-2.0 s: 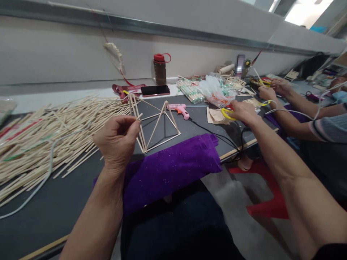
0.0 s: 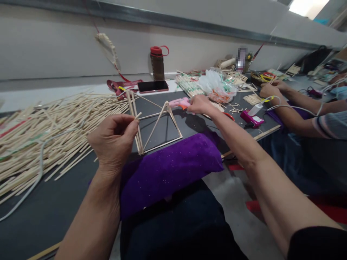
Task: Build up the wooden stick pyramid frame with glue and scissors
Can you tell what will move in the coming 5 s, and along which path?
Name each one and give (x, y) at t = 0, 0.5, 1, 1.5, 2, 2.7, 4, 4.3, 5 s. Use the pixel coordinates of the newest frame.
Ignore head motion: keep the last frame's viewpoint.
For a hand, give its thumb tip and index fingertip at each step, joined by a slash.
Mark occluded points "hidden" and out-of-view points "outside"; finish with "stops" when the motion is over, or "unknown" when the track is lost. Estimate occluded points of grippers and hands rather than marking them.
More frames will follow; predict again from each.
pink hot glue gun: (182, 103) (199, 96) (191, 97) (203, 97) (199, 100) (202, 98) (198, 111) (198, 119) (207, 113)
short wooden stick: (138, 116) (141, 117) (142, 117) (143, 118) (144, 119) (143, 118) (145, 119) stops
left hand: (136, 121)/(134, 119) (138, 123)/(137, 120) (139, 122)/(138, 120) (140, 123)/(138, 120) (141, 123)/(140, 120) (142, 123)/(139, 120) (144, 124)/(142, 122) stops
right hand: (188, 110)/(192, 110) (207, 102)/(207, 103) (201, 102)/(201, 102) (210, 102)/(212, 101) (207, 103)/(210, 103) (212, 102)/(214, 103) (206, 116)/(209, 115) (206, 125)/(209, 126) (214, 119)/(215, 122)

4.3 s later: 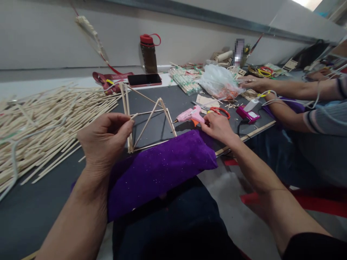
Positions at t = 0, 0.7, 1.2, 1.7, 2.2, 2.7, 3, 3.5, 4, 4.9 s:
pink hot glue gun: (191, 116) (201, 109) (201, 110) (212, 104) (215, 101) (217, 106) stops
right hand: (201, 122)/(204, 122) (209, 116)/(210, 118) (207, 117)/(210, 114) (214, 110)/(220, 107) (218, 106)/(222, 102) (223, 119)/(225, 116) (222, 121)/(223, 118) (225, 118)/(226, 111) (230, 117)/(228, 114) (219, 121)/(218, 114)

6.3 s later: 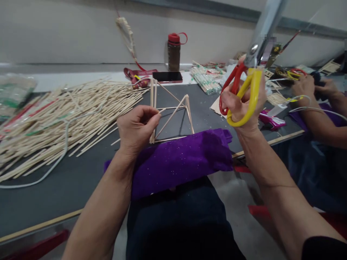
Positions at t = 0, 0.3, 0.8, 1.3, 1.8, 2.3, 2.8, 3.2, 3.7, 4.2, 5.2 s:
red and yellow handled scissors: (252, 62) (229, 38) (164, 120) (170, 115) (176, 111) (174, 121) (170, 121) (169, 120) (170, 120) stops
short wooden stick: (162, 111) (149, 105) (138, 105) (129, 101) (117, 97) (115, 111) (125, 109) (132, 111) (135, 109) (137, 107) (145, 109)
left hand: (158, 116)/(158, 115) (147, 111)/(146, 111) (141, 109)/(139, 110) unknown
right hand: (223, 94)/(240, 64) (190, 82)/(207, 31) (164, 138)/(153, 109) unknown

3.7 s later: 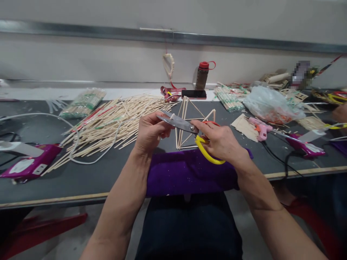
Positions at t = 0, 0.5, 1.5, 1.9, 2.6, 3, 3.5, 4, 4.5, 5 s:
short wooden stick: (171, 118) (174, 117) (180, 119) (180, 118) (180, 119) (182, 119) (182, 120) (182, 120) (183, 122) (184, 122)
left hand: (170, 125)/(168, 126) (174, 122)/(170, 122) (180, 123)/(178, 125) (181, 123)/(178, 125) (179, 123)/(177, 124) (181, 123)/(180, 128) (183, 124)/(182, 129) (184, 125)/(180, 129) (183, 126)/(180, 127) (184, 128)/(181, 129)
right hand: (203, 138)/(191, 123) (201, 137)/(193, 122) (200, 139)/(193, 123) (202, 138)/(194, 122) (192, 144)/(193, 120) (191, 145)/(194, 120) (201, 140)/(192, 124) (200, 138)/(192, 123) (192, 146)/(192, 123) (199, 142)/(192, 126)

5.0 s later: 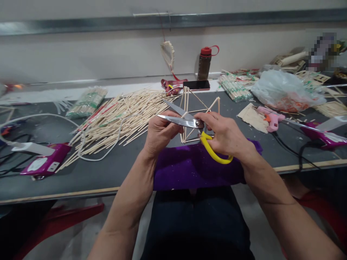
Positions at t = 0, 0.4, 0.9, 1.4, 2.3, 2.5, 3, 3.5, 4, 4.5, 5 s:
right hand: (202, 136)/(194, 120) (205, 133)/(196, 118) (194, 140)/(194, 117) (203, 135)/(194, 120) (192, 142)/(193, 117) (192, 144)/(192, 116) (203, 136)/(193, 119) (201, 134)/(193, 117) (194, 140)/(194, 115) (193, 143)/(192, 116) (204, 137)/(192, 119)

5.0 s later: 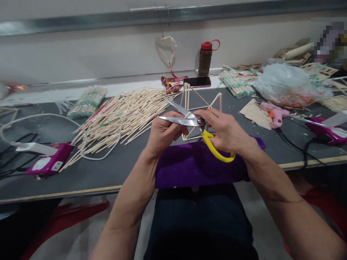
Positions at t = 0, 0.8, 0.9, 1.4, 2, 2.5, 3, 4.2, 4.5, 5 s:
right hand: (206, 134)/(193, 116) (194, 138)/(192, 113) (193, 140)/(192, 113) (203, 134)/(192, 116) (203, 132)/(193, 114) (194, 140)/(192, 113) (194, 139)/(191, 115) (193, 139)/(191, 114) (192, 140)/(190, 115) (204, 134)/(192, 117)

